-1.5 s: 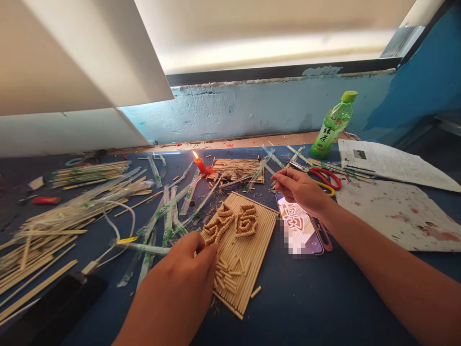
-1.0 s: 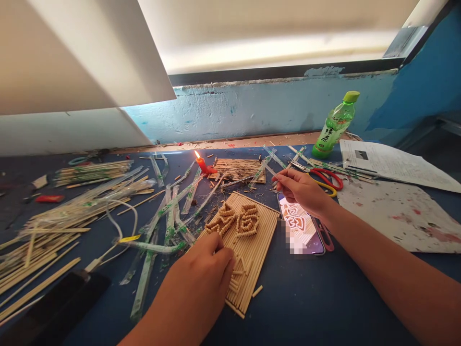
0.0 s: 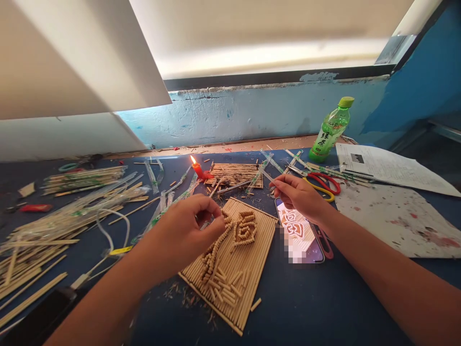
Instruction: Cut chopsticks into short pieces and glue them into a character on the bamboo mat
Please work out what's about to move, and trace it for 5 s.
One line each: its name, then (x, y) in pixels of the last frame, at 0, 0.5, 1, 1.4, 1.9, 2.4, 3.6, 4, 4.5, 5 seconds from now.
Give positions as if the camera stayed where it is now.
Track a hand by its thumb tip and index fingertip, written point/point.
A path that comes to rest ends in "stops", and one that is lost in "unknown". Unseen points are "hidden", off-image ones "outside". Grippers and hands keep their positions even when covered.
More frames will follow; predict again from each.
translucent glue stick: (268, 177) (272, 164) (226, 157) (203, 162) (201, 160) (201, 161) (205, 160) (247, 167) (235, 195) (236, 192)
short chopstick piece: (224, 217) (209, 192) (194, 183) (181, 177) (180, 179) (180, 179) (195, 182) (200, 182) (211, 188) (215, 190)
left hand: (225, 220)/(219, 226) (210, 192)/(210, 193) (195, 182)/(195, 181) (181, 177)/(183, 176) (181, 176)/(182, 176) (183, 177)/(181, 177) (197, 183)/(196, 183) (202, 185)/(201, 185) (209, 189)/(209, 188) (214, 191)/(213, 191)
right hand: (274, 182)/(273, 187) (279, 173)/(280, 176) (235, 163)/(234, 165) (213, 167)/(212, 169) (212, 164)/(209, 163) (212, 165)/(207, 163) (215, 164)/(213, 163) (254, 176)/(252, 176) (249, 202)/(245, 200) (250, 198)/(247, 198)

